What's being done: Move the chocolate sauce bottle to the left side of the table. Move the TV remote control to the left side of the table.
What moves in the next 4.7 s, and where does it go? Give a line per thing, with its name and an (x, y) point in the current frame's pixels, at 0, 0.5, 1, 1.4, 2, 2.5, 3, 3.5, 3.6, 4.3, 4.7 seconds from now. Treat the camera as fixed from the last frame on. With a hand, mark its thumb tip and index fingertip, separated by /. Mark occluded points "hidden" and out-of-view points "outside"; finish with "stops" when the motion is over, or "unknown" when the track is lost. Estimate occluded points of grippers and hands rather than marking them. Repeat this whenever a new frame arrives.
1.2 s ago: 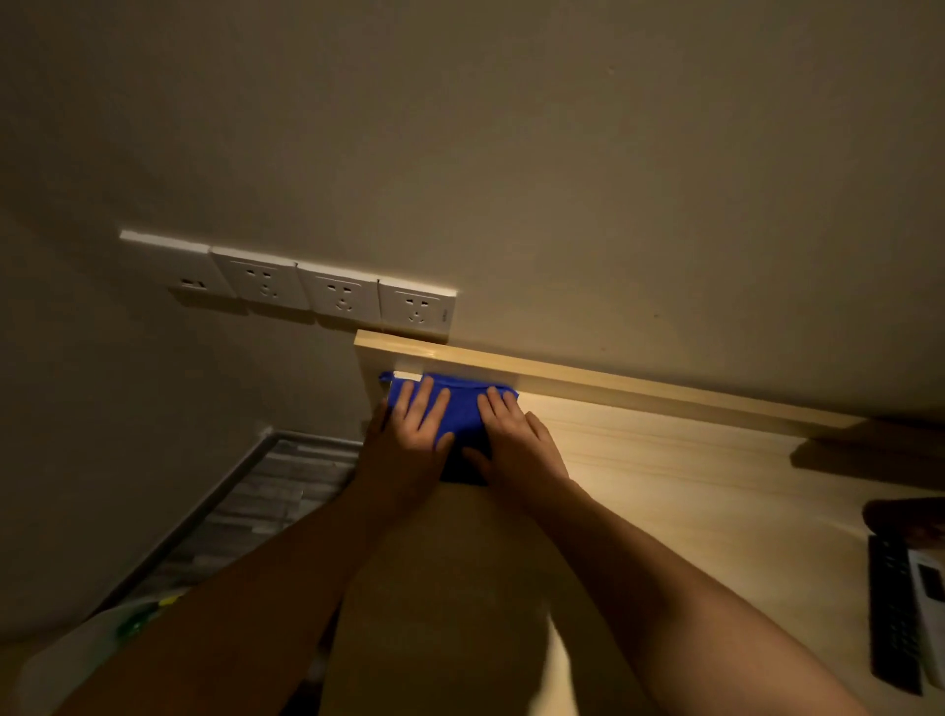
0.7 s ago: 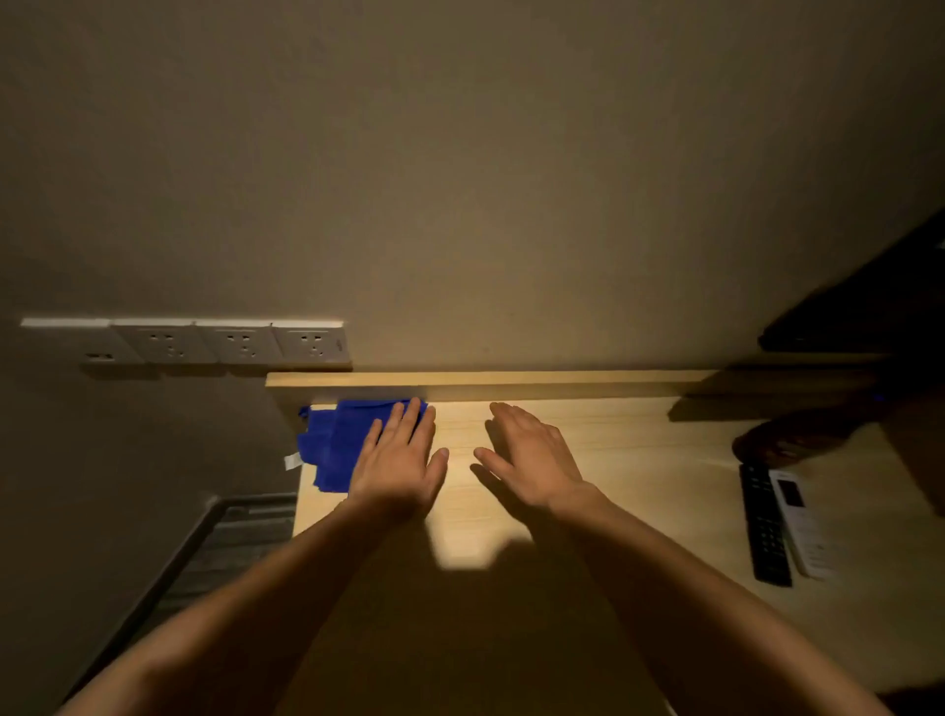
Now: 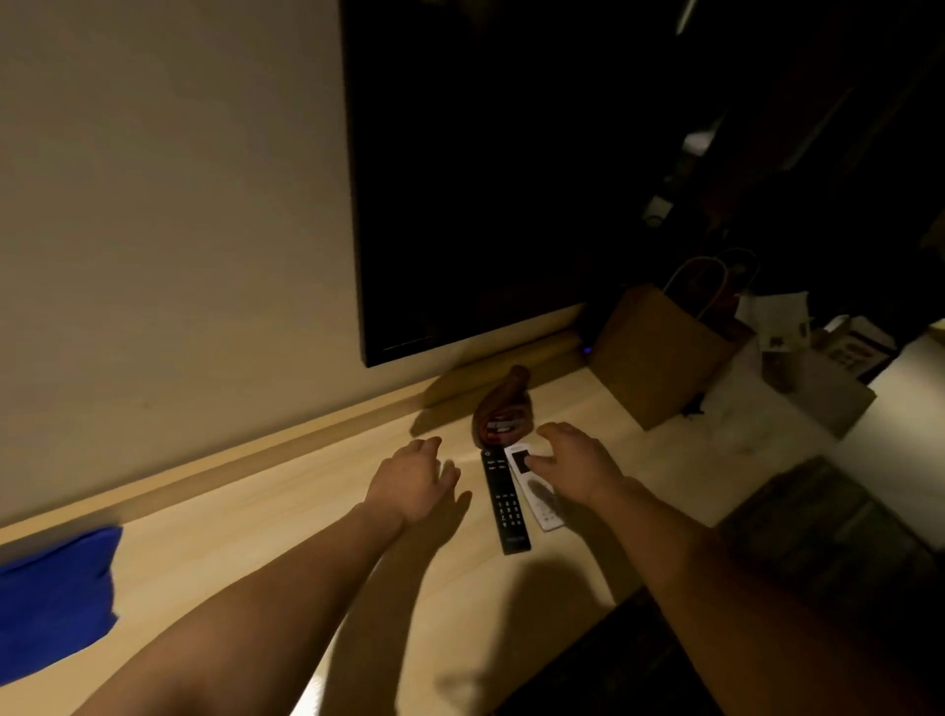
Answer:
chocolate sauce bottle: (503, 412) (501, 413) (496, 415) (416, 431) (197, 500) (128, 512) (105, 511) stops
left hand: (456, 463)/(436, 437) (494, 431)/(479, 403) (475, 424)/(475, 411) (389, 446)/(387, 437) (158, 527)/(157, 507) (89, 539)/(91, 514) (64, 536)/(67, 508) (72, 567)/(35, 543) (103, 589)/(54, 562) (304, 690)/(255, 655) (307, 693)/(258, 656)
right hand: (526, 458)/(537, 433) (535, 423)/(529, 383) (518, 415)/(510, 393) (434, 431)/(426, 408) (203, 497)/(190, 464) (133, 509)/(123, 479) (116, 510)/(115, 477) (165, 531)/(189, 478) (209, 533)/(232, 486) (497, 531)/(522, 527) (500, 538)/(517, 538)

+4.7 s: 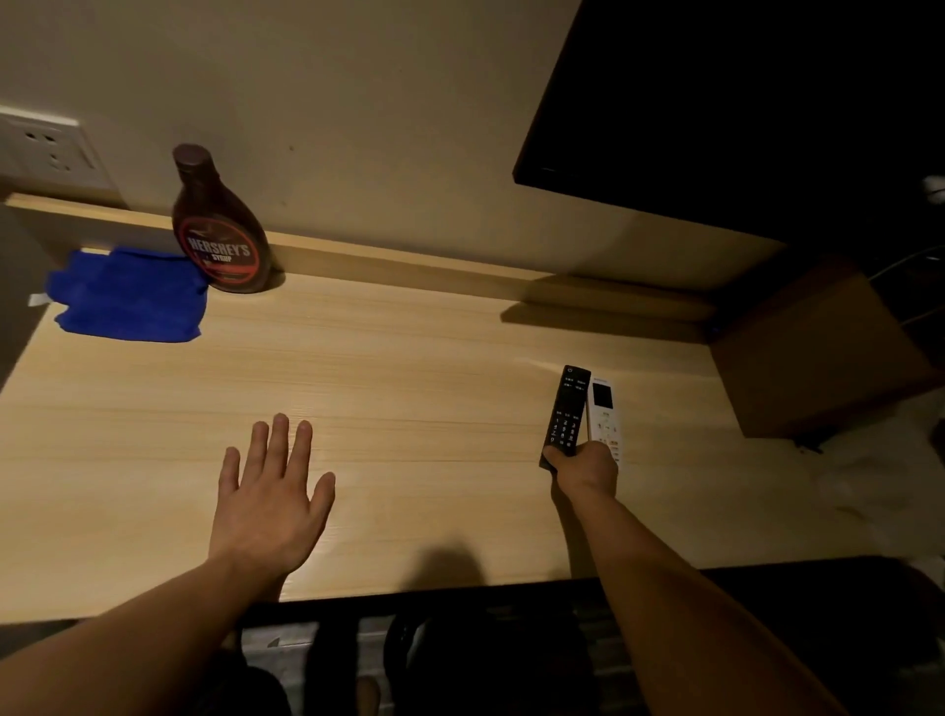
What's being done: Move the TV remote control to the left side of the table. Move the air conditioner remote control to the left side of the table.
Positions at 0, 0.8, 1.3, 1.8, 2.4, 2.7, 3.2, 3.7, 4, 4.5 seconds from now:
black TV remote: (565, 416) (302, 384) (208, 357) (210, 344) stops
white air conditioner remote: (604, 419) (604, 419) (604, 419) (604, 419) (604, 419) (604, 419) (602, 423) (579, 424) (487, 411) (299, 363)
left hand: (323, 474)/(295, 423) (172, 445)/(141, 400) (108, 458)/(58, 414) (116, 454)/(69, 417) (152, 444)/(99, 402) (343, 469)/(322, 418) (413, 482)/(369, 423) (412, 480)/(368, 424) (392, 457)/(365, 417) (165, 422)/(127, 407)
right hand: (547, 450)/(562, 460) (303, 426)/(317, 428) (198, 390)/(217, 397) (204, 376)/(227, 371) (299, 370)/(319, 371) (485, 399)/(493, 410) (595, 443)/(613, 462) (569, 446)/(574, 458) (478, 440)/(482, 450) (287, 388)/(306, 404)

